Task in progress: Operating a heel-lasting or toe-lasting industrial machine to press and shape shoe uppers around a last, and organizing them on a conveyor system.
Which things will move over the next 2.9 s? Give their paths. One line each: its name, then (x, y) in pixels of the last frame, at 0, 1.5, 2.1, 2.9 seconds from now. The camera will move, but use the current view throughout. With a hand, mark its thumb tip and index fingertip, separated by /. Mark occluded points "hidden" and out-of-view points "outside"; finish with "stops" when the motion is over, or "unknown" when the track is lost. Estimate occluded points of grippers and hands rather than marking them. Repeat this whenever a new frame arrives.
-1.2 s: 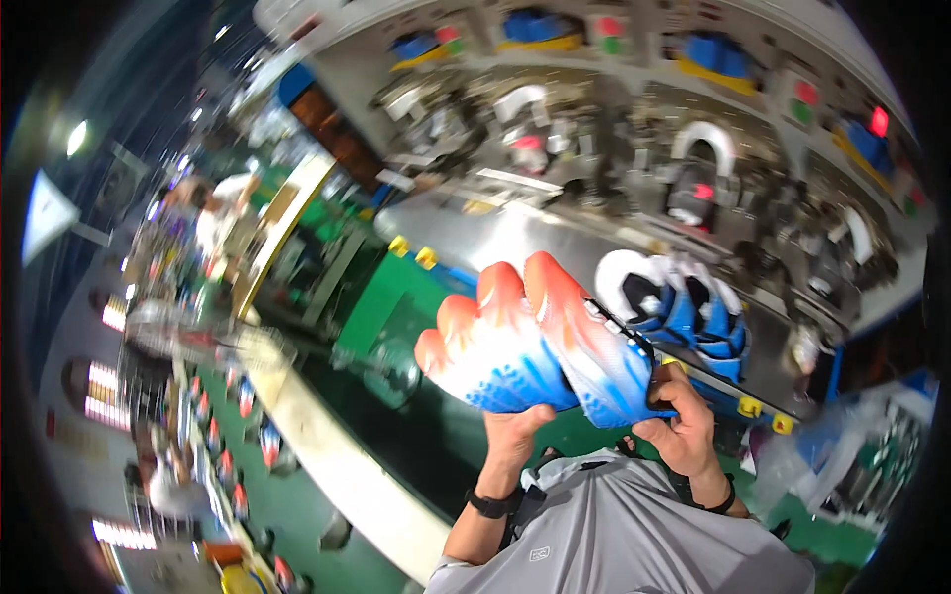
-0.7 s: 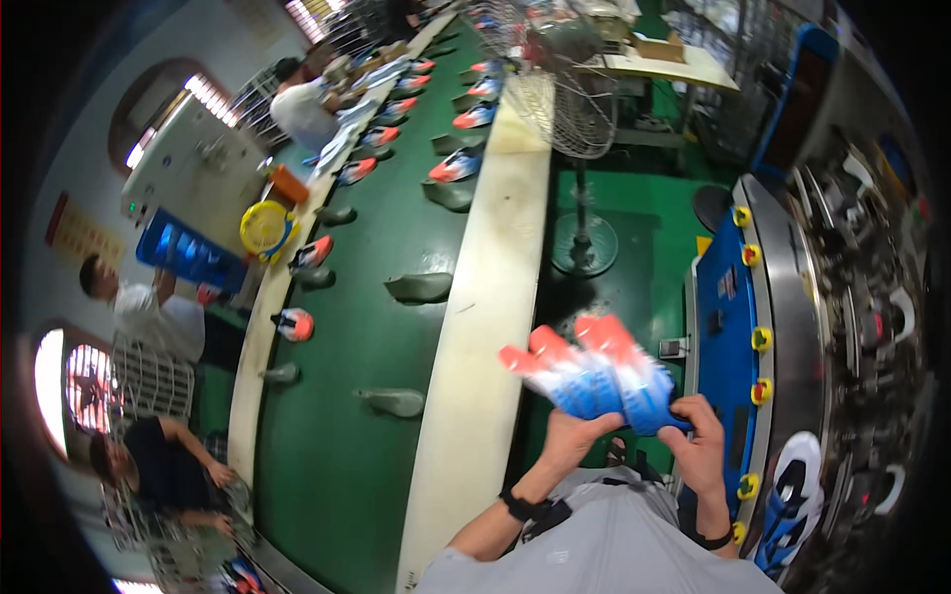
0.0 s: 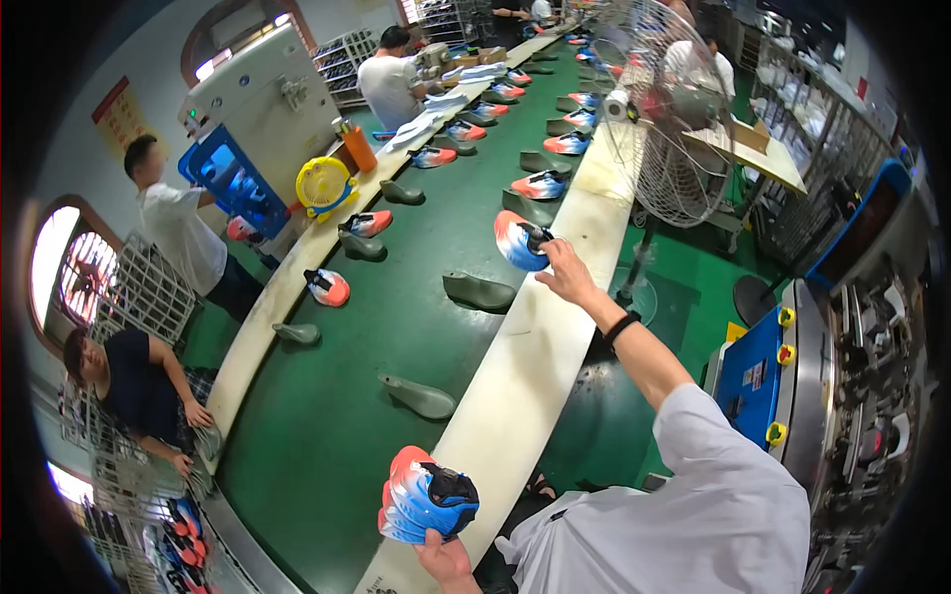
coral, white and blue shoe upper: (522, 241) (484, 242) stops
coral, white and blue shoe upper: (435, 492) (452, 322) stops
coral, white and blue shoe upper: (416, 508) (438, 503) (390, 432) (390, 432)
coral, white and blue shoe upper: (404, 524) (427, 539) outside outside
left hand: (431, 532)/(412, 503) (455, 507)/(431, 513) outside outside
right hand: (543, 274)/(544, 252) (473, 486)/(452, 472) (446, 525)/(429, 511) (450, 591)/(432, 581)

